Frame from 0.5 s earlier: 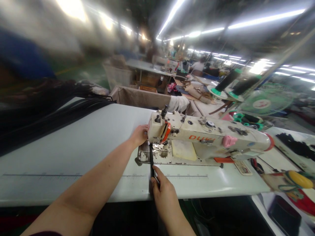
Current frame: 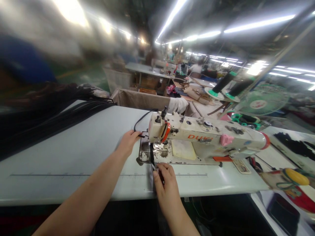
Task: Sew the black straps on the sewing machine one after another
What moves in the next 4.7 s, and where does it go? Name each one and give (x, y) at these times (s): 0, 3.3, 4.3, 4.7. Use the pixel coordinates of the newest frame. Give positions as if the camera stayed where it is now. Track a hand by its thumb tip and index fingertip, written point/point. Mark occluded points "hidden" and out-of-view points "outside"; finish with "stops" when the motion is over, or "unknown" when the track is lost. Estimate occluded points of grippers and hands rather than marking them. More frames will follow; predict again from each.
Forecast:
black strap: (153, 161) (152, 147) (152, 166) (151, 153)
small thread snips: (160, 175) (150, 168) (158, 170) (159, 170)
right hand: (156, 171)/(154, 165) (154, 169)/(152, 156) (158, 170)/(157, 159) (159, 169)/(157, 162)

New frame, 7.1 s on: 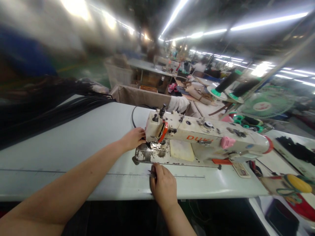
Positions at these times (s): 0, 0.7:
left hand: (147, 140)/(151, 136) (142, 145)/(143, 145)

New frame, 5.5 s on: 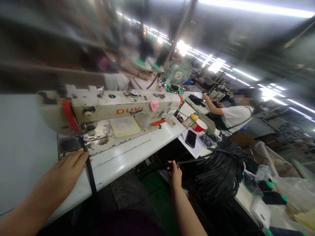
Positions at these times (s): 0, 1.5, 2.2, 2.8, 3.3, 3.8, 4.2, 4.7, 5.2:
black strap: (90, 169) (64, 108) (62, 86) hidden hidden hidden hidden (42, 102) outside
black strap: (183, 163) hidden (120, 158) (108, 163) (91, 167) (90, 163) (89, 162) (85, 164) (75, 153)
small thread snips: hidden hidden hidden hidden hidden hidden hidden (101, 165) (58, 172)
left hand: (76, 166)/(89, 155) (86, 158)/(91, 152) (82, 151)/(87, 144) (75, 142)/(78, 135) unknown

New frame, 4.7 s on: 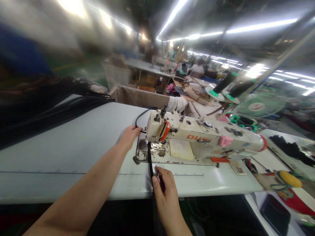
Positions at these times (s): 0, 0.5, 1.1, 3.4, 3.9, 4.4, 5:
black strap: (141, 115) (127, 120) (112, 129) hidden hidden hidden hidden
black strap: (151, 170) (149, 158) (149, 158) (148, 145) (148, 144) (148, 146) (147, 130)
small thread snips: (159, 178) (138, 167) (122, 160) (148, 170) (147, 172) (147, 174) (161, 169)
left hand: (142, 127)/(141, 130) (126, 141)/(125, 141) (107, 160)/(106, 158) unknown
right hand: (156, 177)/(155, 168) (139, 165)/(134, 171) (122, 152)/(117, 164) (150, 169)/(150, 157) (151, 171)/(149, 158) (151, 174)/(150, 158) (159, 167)/(158, 159)

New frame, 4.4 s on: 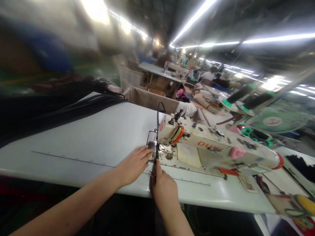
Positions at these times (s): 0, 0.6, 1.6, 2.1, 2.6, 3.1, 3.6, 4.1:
black strap: (157, 147) (158, 131) (161, 107) (162, 106) (162, 107) (135, 118) (133, 124) (142, 130)
small thread snips: (153, 175) (167, 172) (164, 175) stops
left hand: (147, 162)/(152, 153) (156, 168)/(159, 156) (154, 158)/(158, 150) (152, 154)/(158, 149) (159, 139)/(164, 135) (152, 142)/(154, 143) (150, 150)/(152, 149) (156, 162)/(157, 156)
right hand: (158, 176)/(157, 160) (166, 170)/(165, 162) (167, 177)/(163, 165) (166, 176)/(163, 166) (166, 178)/(163, 168) stops

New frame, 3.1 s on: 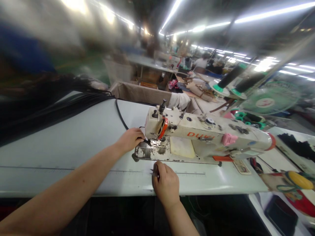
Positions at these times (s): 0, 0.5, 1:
black strap: (120, 115) (117, 121) (129, 126)
left hand: (143, 139)/(145, 139) (141, 147)/(144, 146) (149, 158)/(150, 151)

